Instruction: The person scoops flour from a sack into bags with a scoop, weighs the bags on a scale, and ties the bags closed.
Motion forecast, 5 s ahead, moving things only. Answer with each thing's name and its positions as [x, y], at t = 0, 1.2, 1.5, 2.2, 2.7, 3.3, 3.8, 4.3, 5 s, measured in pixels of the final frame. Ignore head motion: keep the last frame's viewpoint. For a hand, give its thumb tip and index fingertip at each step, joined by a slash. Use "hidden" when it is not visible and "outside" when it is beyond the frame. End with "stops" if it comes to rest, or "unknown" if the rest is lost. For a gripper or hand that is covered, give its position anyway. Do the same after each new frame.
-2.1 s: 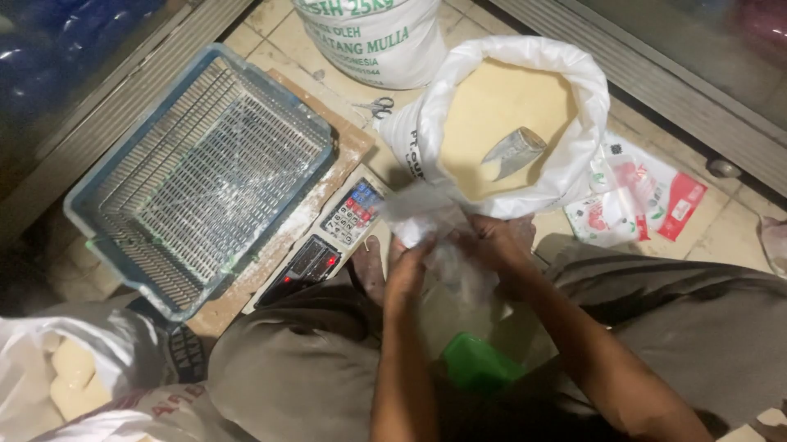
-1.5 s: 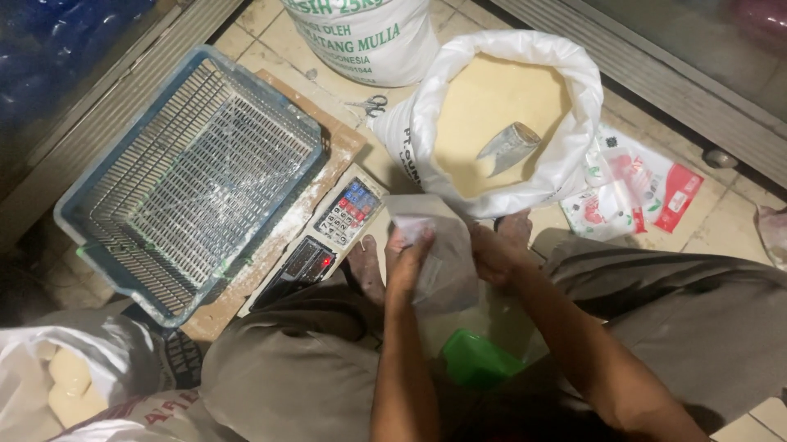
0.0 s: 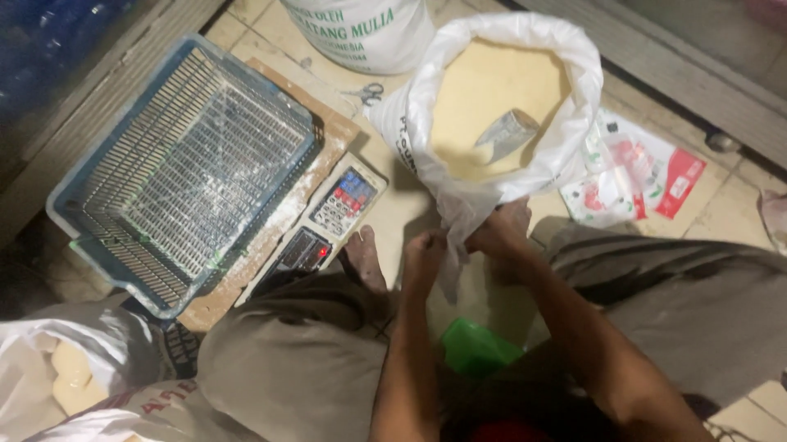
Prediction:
clear plastic bag: [460, 223] [465, 210] [456, 218] [471, 241] [485, 233] [462, 255] [462, 241] [515, 166] [547, 51]
printed pack of plastic bags: [448, 264] [457, 262] [430, 251] [414, 237] [434, 248] [453, 246] stops
left hand: [439, 232]/[444, 241] [469, 233]/[447, 230] [415, 227]/[419, 226] [394, 233]/[385, 232] [401, 231]/[393, 233] [459, 247]/[461, 252] [444, 228]/[442, 251] [506, 224]/[494, 201] [465, 72]/[469, 59]
right hand: [463, 251]/[497, 210] [483, 223]/[485, 215] [485, 235]/[492, 220] [509, 238]/[510, 239] [496, 234]/[492, 226] [450, 241]/[464, 223] [491, 201]/[486, 202] [530, 147]/[532, 152] outside

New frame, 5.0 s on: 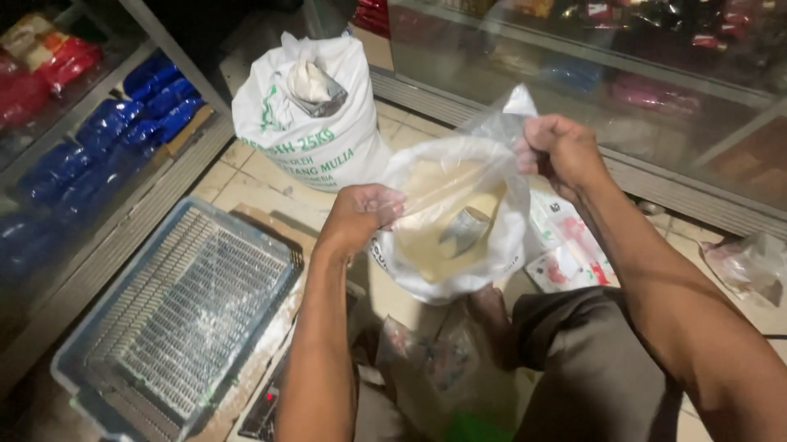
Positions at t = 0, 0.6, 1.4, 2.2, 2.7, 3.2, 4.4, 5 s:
clear plastic bag: [461, 184] [449, 186] [424, 198] [429, 181] [427, 174] [441, 162] [430, 158] [424, 154]
left hand: [402, 209]/[404, 198] [434, 156]/[422, 179] [431, 152]/[421, 165] [444, 162]/[436, 171] [419, 171]/[409, 166] [417, 155]/[420, 161] [409, 126]/[431, 149] [421, 145]/[396, 144]
right hand: [529, 132]/[525, 128] [476, 152]/[476, 147] [440, 162]/[434, 161] [437, 172]/[431, 167] [444, 155]/[449, 166] [464, 136]/[463, 140] [423, 185]/[435, 145] [458, 164]/[449, 164]

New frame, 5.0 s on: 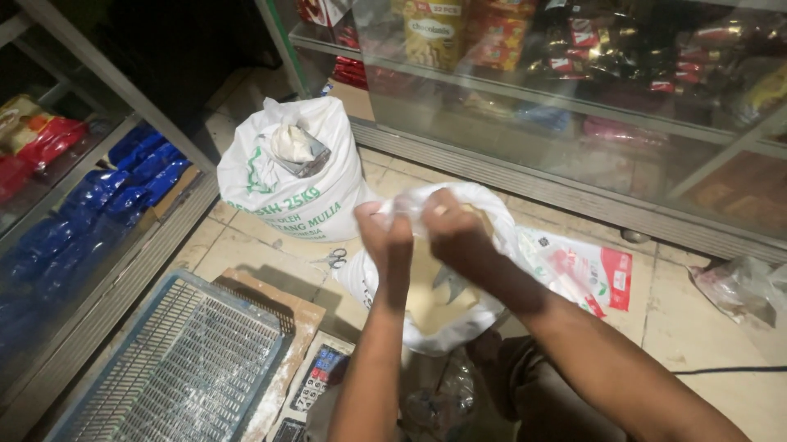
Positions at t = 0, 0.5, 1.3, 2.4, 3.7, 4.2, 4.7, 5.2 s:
metal scoop: [450, 281] [450, 281] [450, 280] [405, 242] [454, 211] [449, 219] stops
clear plastic bag: [408, 211] [411, 227] [368, 250] [356, 249] [422, 245] [433, 261] [426, 261] [434, 265]
left hand: [404, 204]/[380, 203] [395, 229]/[395, 220] [353, 239]/[353, 234] [345, 236]/[343, 236] [406, 233]/[407, 242] [417, 231]/[421, 242] [408, 230]/[408, 243] [419, 231]/[421, 244]
right hand: [442, 219]/[434, 220] [442, 233]/[432, 235] [462, 266]/[463, 258] [418, 257]/[419, 238] [496, 203]/[495, 193] [486, 205]/[488, 197] [484, 206]/[484, 198] [480, 202]/[486, 194]

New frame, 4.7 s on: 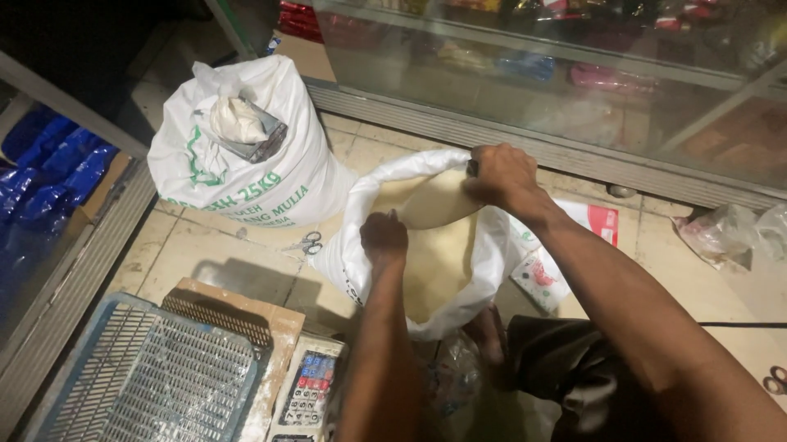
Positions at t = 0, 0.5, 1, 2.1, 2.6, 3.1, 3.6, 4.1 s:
metal scoop: [440, 199] [438, 201] [436, 199] [452, 191] [443, 240] [438, 263] [449, 226] [459, 191]
left hand: [387, 211]/[388, 224] [400, 209]/[402, 223] [406, 221]/[403, 225] [392, 209]/[396, 215] [392, 208]/[391, 217] [387, 212]/[392, 216] [375, 207]/[382, 212] [390, 206]/[392, 217]
right hand: [474, 181]/[472, 171] [467, 175]/[473, 165] [461, 154]/[465, 167] [476, 158]/[471, 163] [453, 217]/[455, 220] [429, 257]/[433, 249] [455, 206]/[461, 202] [499, 180]/[496, 174]

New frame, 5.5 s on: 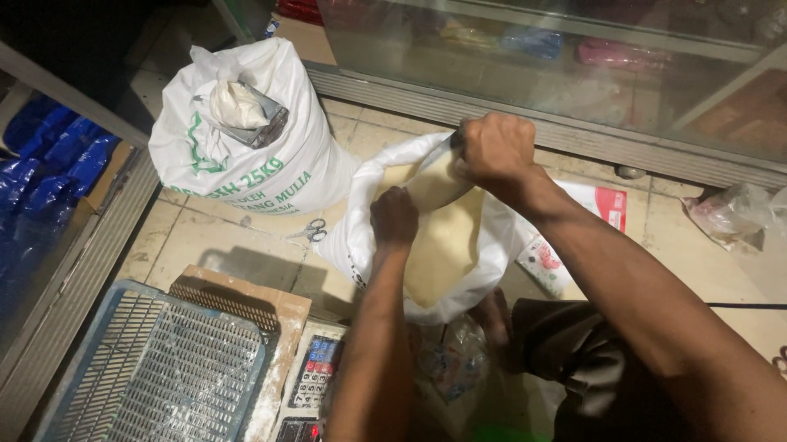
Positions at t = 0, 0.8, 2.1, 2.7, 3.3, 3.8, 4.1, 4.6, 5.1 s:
metal scoop: [438, 176] [452, 186] [446, 228] [446, 228] [445, 234] [440, 238] [440, 241] [450, 159] [414, 172]
clear plastic bag: [422, 225] [415, 227] [403, 218] [397, 213] [387, 205] [382, 206] [384, 207] [392, 214] [404, 213]
left hand: [401, 188]/[401, 201] [399, 200]/[397, 206] [389, 212]/[380, 212] [383, 205]/[378, 209] [370, 208]/[375, 206] [360, 210]/[369, 206] [363, 210]/[372, 206] [371, 201]/[378, 212] [382, 208]/[386, 213]
right hand: [458, 150]/[469, 141] [466, 145]/[469, 154] [412, 204]/[410, 200] [398, 193]/[403, 191] [441, 207]/[443, 204] [444, 216]/[443, 215] [446, 216]/[442, 212] [479, 141]/[487, 135] [449, 149]/[449, 144]

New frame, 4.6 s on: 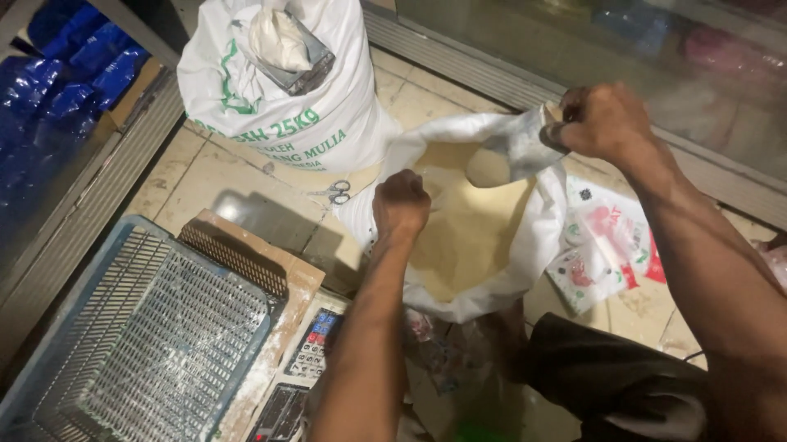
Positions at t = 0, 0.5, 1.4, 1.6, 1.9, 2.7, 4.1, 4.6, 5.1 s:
metal scoop: [514, 149] [471, 157] [479, 223] [479, 223] [479, 223] [479, 223] hidden hidden hidden
clear plastic bag: [432, 196] [443, 196] [448, 202] [452, 199] [454, 203] [453, 200] [483, 209] [467, 205] [486, 209]
left hand: [412, 178]/[416, 190] [420, 186]/[422, 192] [439, 205]/[437, 197] [440, 205]/[439, 196] [435, 195]/[435, 195] [433, 187]/[433, 183] [427, 215]/[468, 209] [438, 205]/[444, 202] [525, 242]/[446, 183]
right hand: [554, 134]/[564, 129] [517, 137]/[520, 133] [462, 195]/[450, 191] [468, 195]/[461, 185] [460, 191]/[462, 179] [472, 208]/[465, 187] [513, 212]/[507, 215] [507, 213]/[490, 213] [515, 220]/[494, 210]

